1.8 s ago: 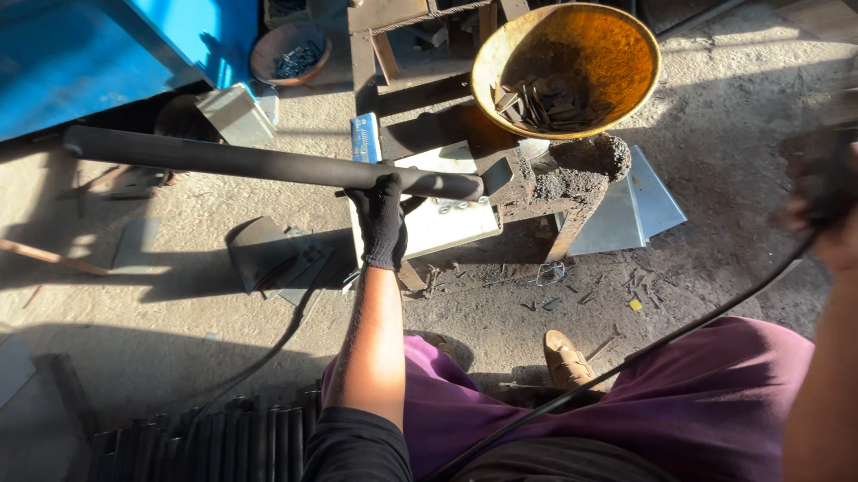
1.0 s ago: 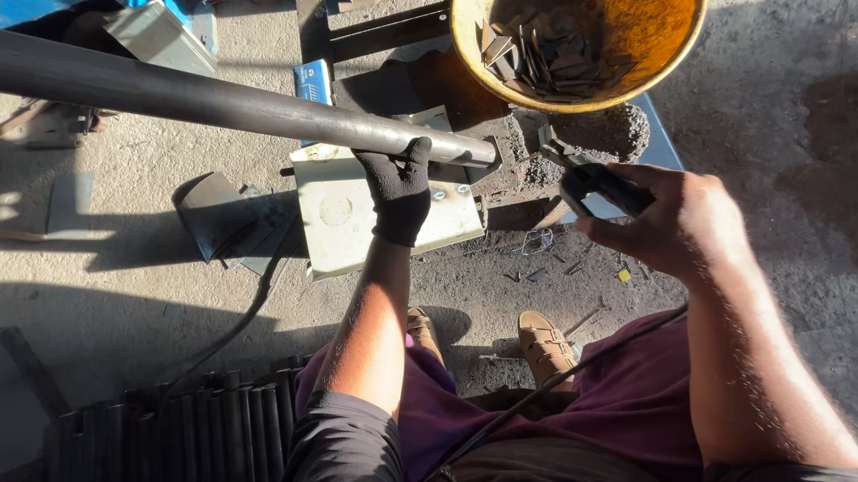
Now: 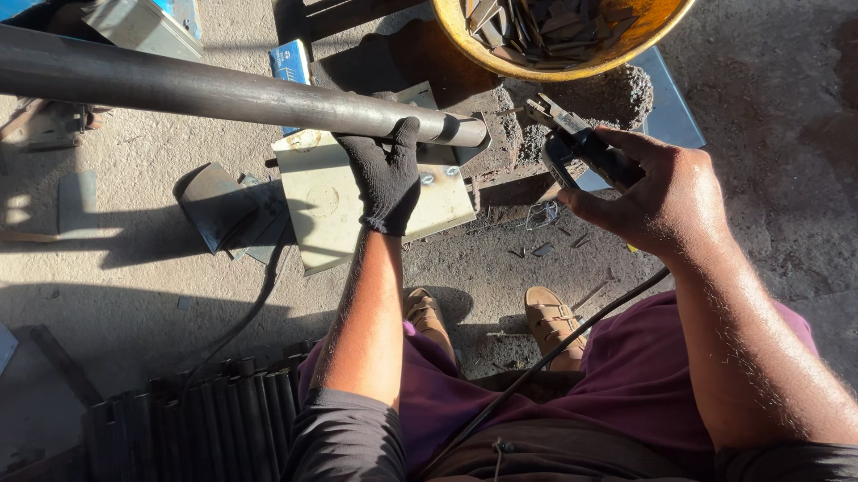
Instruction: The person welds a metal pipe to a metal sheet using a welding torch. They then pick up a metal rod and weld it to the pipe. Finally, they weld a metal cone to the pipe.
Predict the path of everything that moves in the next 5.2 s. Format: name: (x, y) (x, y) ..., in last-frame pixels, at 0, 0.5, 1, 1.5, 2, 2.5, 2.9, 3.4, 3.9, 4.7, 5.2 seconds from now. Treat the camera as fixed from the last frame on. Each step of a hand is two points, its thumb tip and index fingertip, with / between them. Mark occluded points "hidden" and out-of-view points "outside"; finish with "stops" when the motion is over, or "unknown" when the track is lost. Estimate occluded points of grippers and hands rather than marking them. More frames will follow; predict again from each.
dark steel pipe: (248, 98) (258, 90) (260, 91) (261, 92) (264, 91) (263, 92) (265, 92) (264, 90) (258, 88) stops
black welding electrode holder with cable: (587, 147) (583, 146) (577, 145) (576, 147) (577, 148) (573, 148) (570, 151) (566, 154) (561, 157) stops
left hand: (413, 125)/(340, 99) (416, 122)/(348, 92) (419, 121)/(351, 95) (417, 121)/(353, 99) (420, 120)/(350, 99) (419, 121)/(350, 99) (422, 120)/(354, 98) (422, 119)/(357, 99) stops
right hand: (566, 202)/(601, 132) (561, 200)/(598, 130) (556, 202)/(595, 130) (556, 202)/(594, 132) (558, 202)/(596, 133) (551, 207)/(593, 134) (545, 213)/(587, 137) (539, 215)/(578, 137) (534, 220)/(573, 140) (534, 219)/(563, 147) (538, 223)/(572, 144)

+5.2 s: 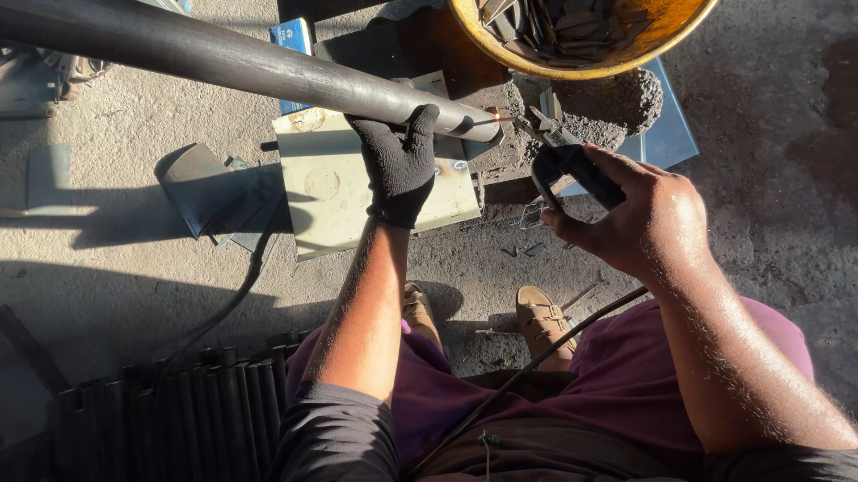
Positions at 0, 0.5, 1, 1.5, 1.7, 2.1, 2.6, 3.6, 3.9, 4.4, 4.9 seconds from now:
dark steel pipe: (261, 68) (264, 68) (268, 72) (272, 74) (273, 77) (275, 77) (273, 76) (297, 60) (307, 59) stops
black welding electrode holder with cable: (574, 159) (574, 160) (574, 162) (576, 165) (580, 151) (576, 164) (608, 123) (504, 228) (499, 219) (498, 215) (504, 206)
left hand: (431, 113)/(373, 84) (431, 110)/(366, 85) (431, 113)/(364, 84) (433, 115)/(362, 88) (433, 115)/(373, 88) (434, 118)/(374, 94) (432, 118)/(372, 87) (363, 81)/(324, 59) (364, 79)/(319, 52) stops
right hand: (548, 224)/(588, 146) (547, 222)/(590, 145) (545, 226)/(582, 150) (542, 226)/(575, 147) (552, 219)/(586, 146) (548, 231)/(584, 157) (590, 176)/(617, 122) (517, 256)/(513, 228) (512, 249)/(508, 217) (512, 239)/(509, 211) (518, 236)/(519, 202)

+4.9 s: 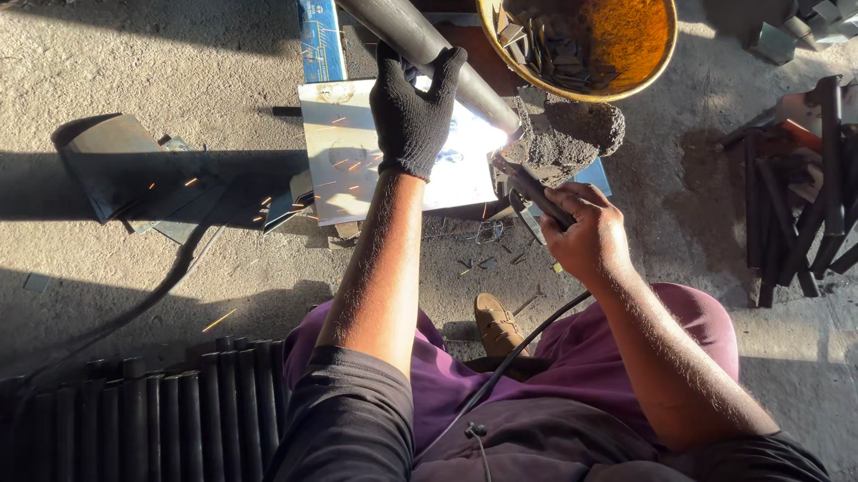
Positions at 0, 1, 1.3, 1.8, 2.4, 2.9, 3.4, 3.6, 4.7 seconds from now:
dark steel pipe: (409, 33) (408, 36) (407, 38) (410, 40) (378, 58) (425, 56) (482, 60) (302, 50) (241, 75)
cream metal sheet with bracket: (395, 147) (395, 147) (395, 147) (395, 147) (371, 155) (309, 89) (412, 47) (455, 64) (439, 78)
black welding electrode holder with cable: (535, 193) (529, 196) (533, 192) (535, 188) (629, 166) (580, 171) (571, 179) (557, 180) (513, 172)
left hand: (461, 56)/(404, 27) (456, 56)/(406, 29) (455, 59)/(401, 26) (453, 59)/(402, 28) (425, 49)/(372, 33) (467, 49)/(446, 38) (490, 80)/(482, 65) (401, 66)/(380, 54) (380, 90)/(347, 82)
right hand: (545, 219)/(549, 190) (541, 224)/(543, 196) (544, 218)/(545, 192) (542, 211)/(545, 184) (655, 180)/(628, 169) (570, 200)/(567, 176) (523, 228)/(541, 184) (510, 228)/(525, 183) (506, 205)/(510, 182)

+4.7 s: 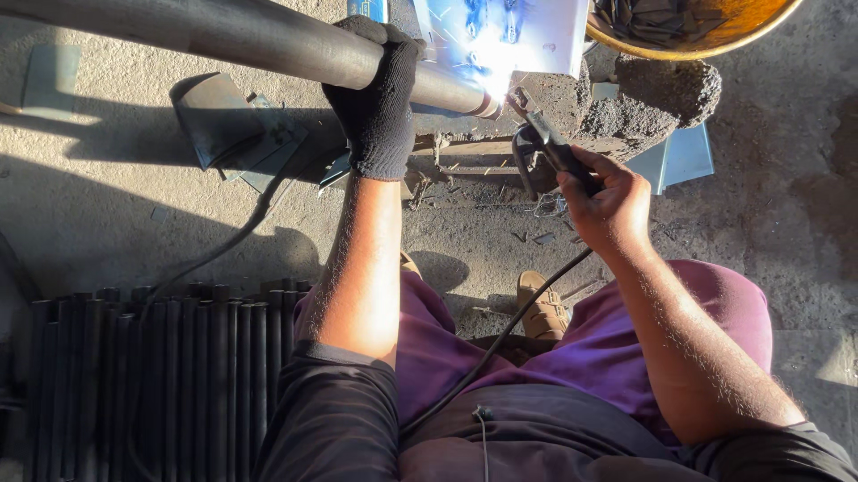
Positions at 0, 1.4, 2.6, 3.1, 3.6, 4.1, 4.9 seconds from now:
dark steel pipe: (275, 37) (278, 29) (395, 135) (561, 163) (513, 235) (503, 242) (509, 225)
cream metal sheet with bracket: (503, 24) (509, 22) (815, 76) (618, 298) (491, 229) (494, 203) (505, 222)
black welding electrode holder with cable: (552, 147) (553, 155) outside (821, 380) stops
left hand: (416, 47)/(382, 38) (419, 41)/(393, 37) (458, 87)/(420, 67) (554, 193)/(542, 182) (522, 229)/(519, 235) (501, 236)/(506, 241) (492, 206)/(470, 178)
right hand: (564, 176)/(575, 150) (560, 183)/(573, 153) (826, 355)/(756, 335) (853, 350)/(857, 359) (678, 315)/(682, 289) (601, 307)/(599, 285) (583, 301)/(582, 272)

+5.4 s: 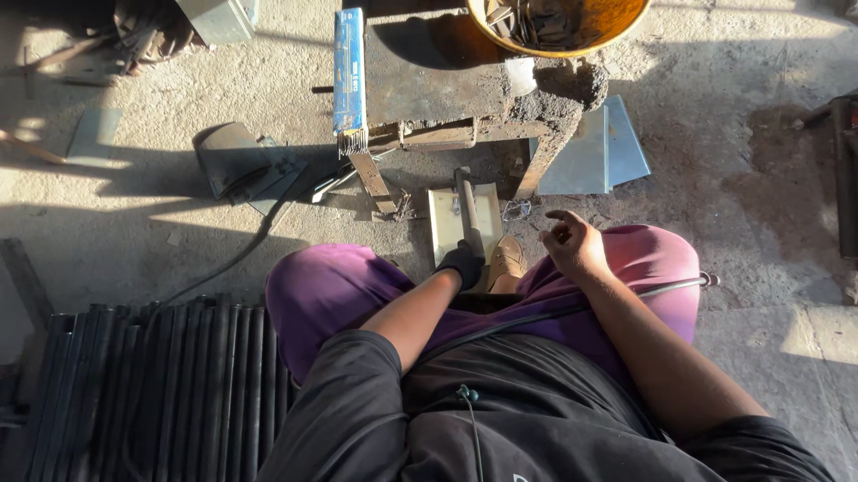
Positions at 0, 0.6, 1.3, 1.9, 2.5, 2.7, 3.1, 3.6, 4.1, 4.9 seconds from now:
dark steel pipe: (469, 221) (472, 209) (473, 200) stops
cream metal sheet with bracket: (465, 225) (465, 208) stops
left hand: (481, 260)/(463, 250) (488, 253)/(473, 245) (495, 254)/(472, 238) (461, 235)/(440, 208) (456, 255)/(441, 234) (455, 258)/(443, 238) (457, 259)/(445, 241) (461, 256)/(449, 237) (461, 255)/(449, 239) (502, 277)/(510, 242)
right hand: (543, 234)/(548, 214) (550, 234)/(555, 215) (563, 230)/(569, 215) (570, 216)/(565, 207) (720, 418)/(634, 397) unknown

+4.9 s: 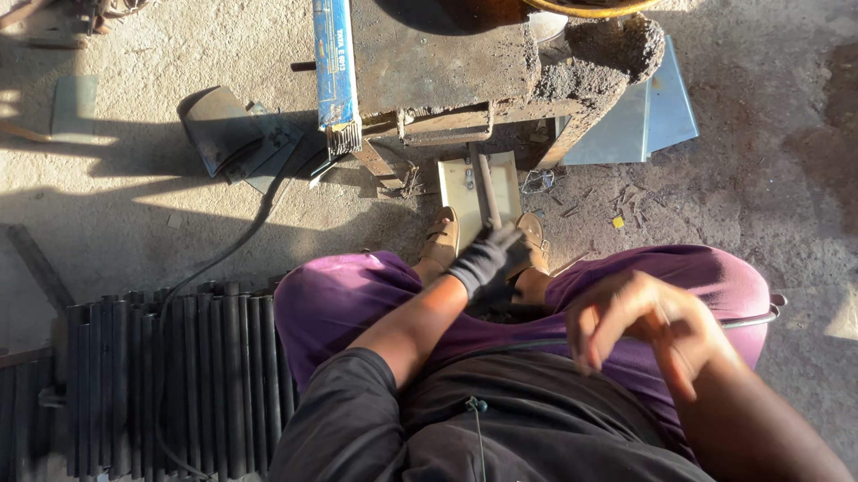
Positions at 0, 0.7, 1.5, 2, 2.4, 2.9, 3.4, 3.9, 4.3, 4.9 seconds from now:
left hand: (525, 285)/(536, 243) (521, 313)/(548, 280) (521, 231)/(507, 232) (516, 246)/(488, 223) (532, 318)/(545, 273) (518, 317)/(540, 276) (416, 177)/(363, 149) stops
right hand: (688, 377)/(594, 345) (585, 222)/(573, 216) (578, 226)/(566, 217) (579, 224)/(568, 216) (584, 224)/(573, 216) (596, 229)/(587, 220) (626, 213)/(623, 203) (638, 211)/(638, 203) stops

